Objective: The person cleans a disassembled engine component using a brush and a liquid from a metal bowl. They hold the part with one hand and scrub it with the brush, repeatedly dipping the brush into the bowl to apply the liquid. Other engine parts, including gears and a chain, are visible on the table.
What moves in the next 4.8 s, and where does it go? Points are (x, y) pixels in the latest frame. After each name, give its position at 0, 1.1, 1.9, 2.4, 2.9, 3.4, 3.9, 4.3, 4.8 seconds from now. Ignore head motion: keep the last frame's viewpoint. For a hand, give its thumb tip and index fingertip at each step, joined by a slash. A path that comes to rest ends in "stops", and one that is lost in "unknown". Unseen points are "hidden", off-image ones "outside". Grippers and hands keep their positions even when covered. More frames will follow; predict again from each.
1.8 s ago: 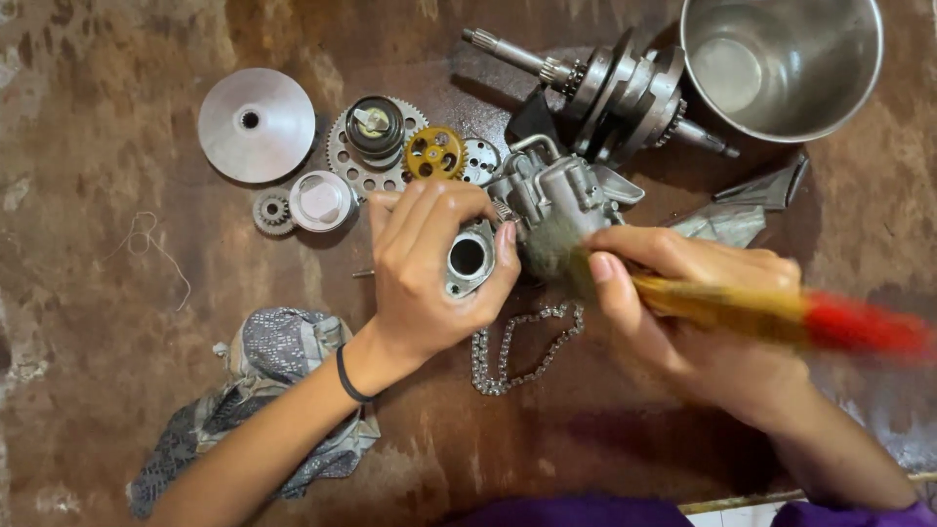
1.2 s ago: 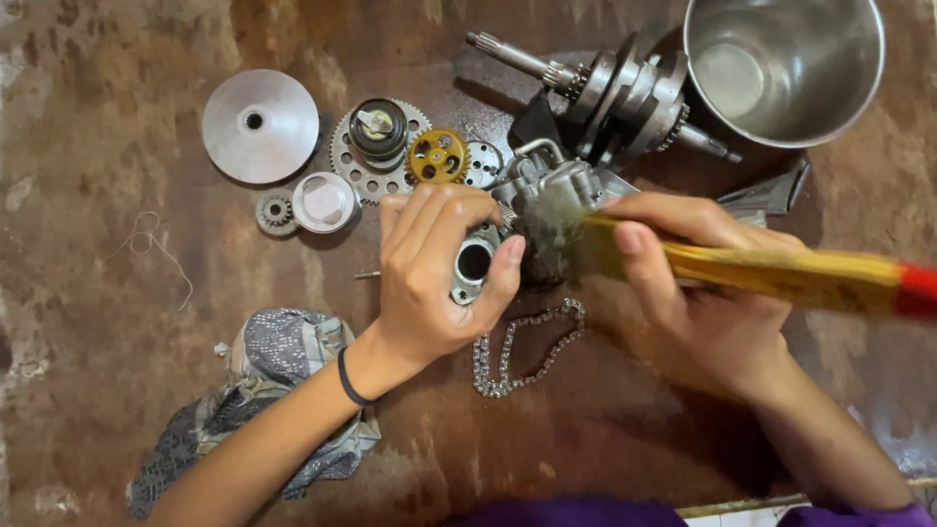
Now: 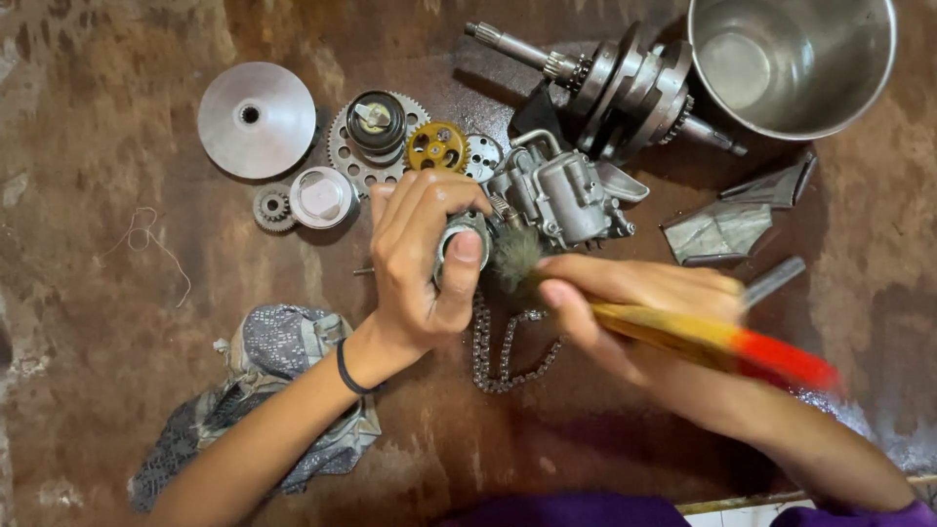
yellow paintbrush with red-tipped handle: (666, 328) (690, 328) (644, 328) (667, 308) (706, 332) (682, 343) (668, 315) (736, 297) (716, 263)
right hand: (556, 280)/(557, 267) (546, 282)/(549, 262) (544, 299)/(546, 273) (562, 277)/(558, 246) (550, 296)/(557, 270) (550, 324)/(545, 293) (558, 292)/(554, 259) (582, 277)/(580, 250) (591, 271)/(591, 253)

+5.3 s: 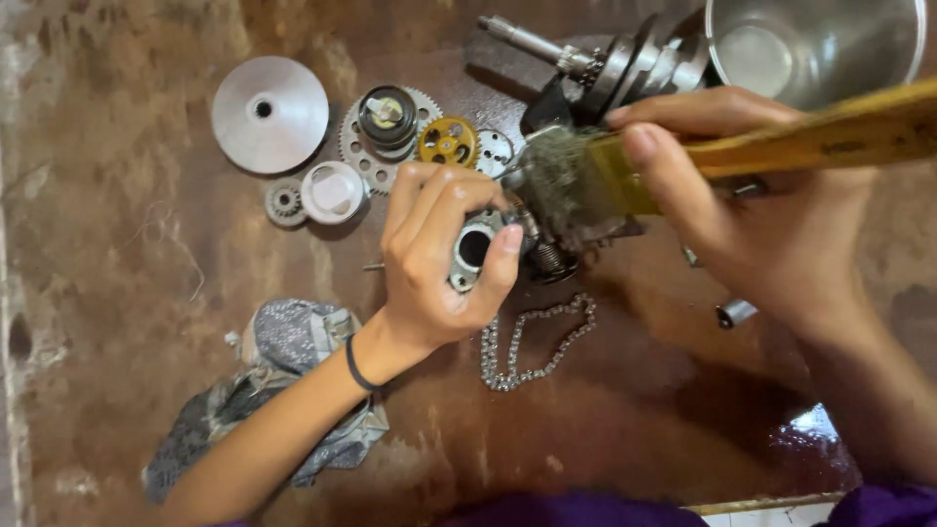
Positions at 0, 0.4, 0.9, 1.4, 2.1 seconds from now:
yellow paintbrush with red-tipped handle: (754, 151) (720, 142) (718, 94) (692, 120) (768, 180)
left hand: (515, 224)/(496, 210) (498, 217)/(487, 201) (495, 218)/(487, 209) (497, 219)/(489, 210) (470, 204)/(467, 195)
right hand: (661, 123)/(652, 114) (593, 166)/(600, 152) (597, 104)/(602, 98) (557, 109)/(562, 87) (648, 216)/(644, 193)

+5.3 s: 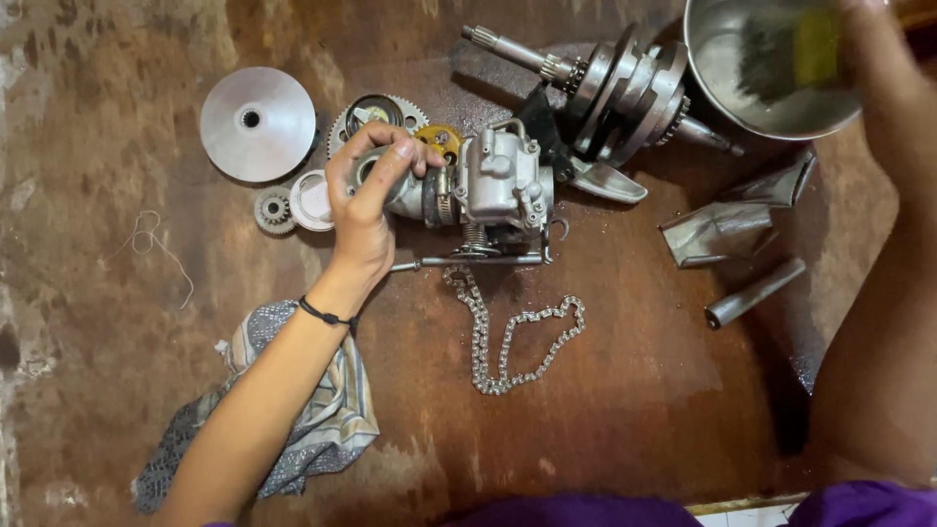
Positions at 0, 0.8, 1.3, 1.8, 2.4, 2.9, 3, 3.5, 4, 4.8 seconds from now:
yellow paintbrush with red-tipped handle: (827, 44) (724, 135) (695, 149) (608, 325) (603, 328) (691, 372) (690, 347) (667, 327) (630, 359) (656, 321)
silver carburetor with intake flange: (468, 187) (466, 193) (471, 194) (476, 172) (478, 170) (493, 188) (496, 197) stops
left hand: (406, 147)/(412, 158) (413, 154)/(419, 165) (415, 158)/(422, 169) (407, 141)/(418, 152) (406, 140)/(415, 148) (425, 150)/(432, 166) (430, 153)/(437, 168) (448, 163)/(439, 164) stops
right hand: (833, 34)/(826, 23) (638, 139)/(632, 125) (629, 167)/(621, 166) (548, 265)/(557, 240) (555, 284)/(555, 269) (592, 298)/(598, 274) (589, 275)/(601, 248) (588, 277)/(596, 257) (565, 305)/(571, 285) (589, 292)/(582, 259)

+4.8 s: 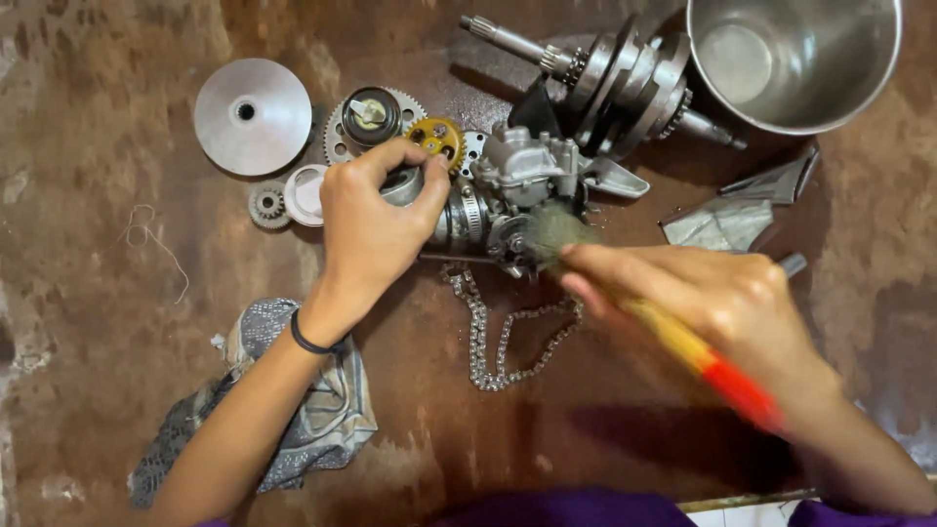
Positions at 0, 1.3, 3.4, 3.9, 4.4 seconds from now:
yellow paintbrush with red-tipped handle: (651, 319) (600, 386) hidden (811, 43) (641, 107)
left hand: (441, 160)/(431, 164) (439, 157)/(429, 162) (439, 155)/(431, 161) (447, 155)/(441, 155) (417, 131)/(433, 172)
right hand: (585, 290)/(577, 256) (562, 335)/(539, 294) unknown

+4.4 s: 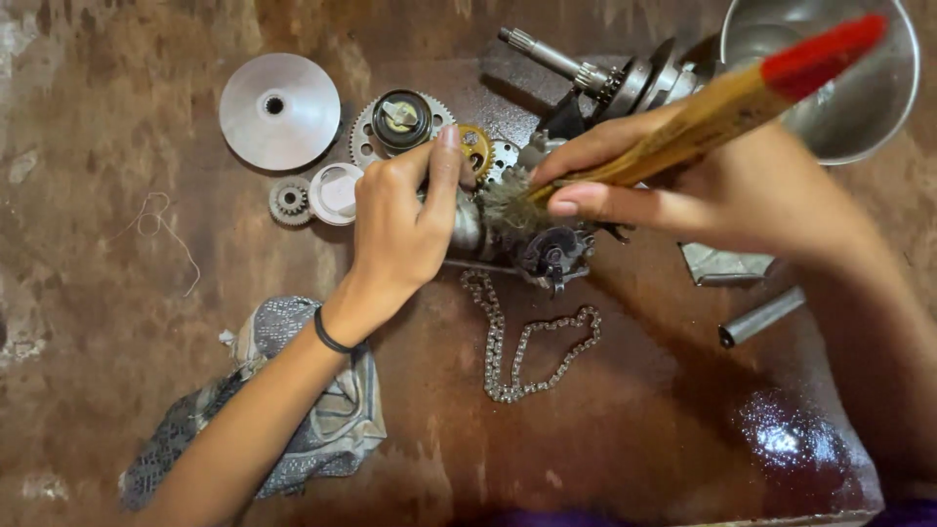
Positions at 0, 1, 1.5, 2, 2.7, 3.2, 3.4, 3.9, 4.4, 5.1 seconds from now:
yellow paintbrush with red-tipped handle: (688, 129) (457, 153) (450, 133) (632, 331) (656, 366) (704, 358) (709, 349) (715, 362) (730, 328) (722, 364)
silver carburetor with intake flange: (524, 222) (487, 236) (512, 250) (527, 209) (531, 209) (536, 206) (537, 212) (531, 207) stops
left hand: (455, 135)/(463, 176) (447, 173)/(461, 174) (462, 171)/(464, 173) (467, 164)/(466, 166) stops
right hand: (572, 217)/(551, 178) (459, 213)/(427, 121) (459, 213)/(438, 140) (577, 316)/(563, 281) (626, 313)/(624, 276) (632, 289)/(621, 249) (632, 294)/(611, 264) (638, 298)/(622, 269) (622, 302)/(598, 278) (621, 306)/(607, 277)

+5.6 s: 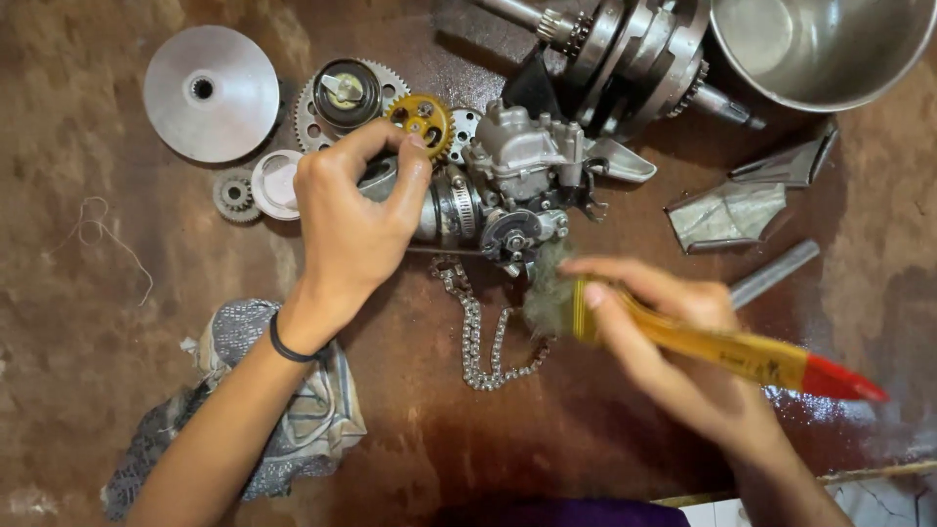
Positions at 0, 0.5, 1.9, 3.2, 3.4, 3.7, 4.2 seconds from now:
yellow paintbrush with red-tipped handle: (700, 341) (658, 365) (735, 275) (705, 308) (741, 292) (697, 372) (682, 346)
right hand: (602, 291)/(582, 260) (579, 313)/(577, 267) (605, 262)/(585, 238) (596, 270)/(580, 239) (620, 262)/(601, 232) (585, 288)/(583, 257) (582, 269)/(580, 236)

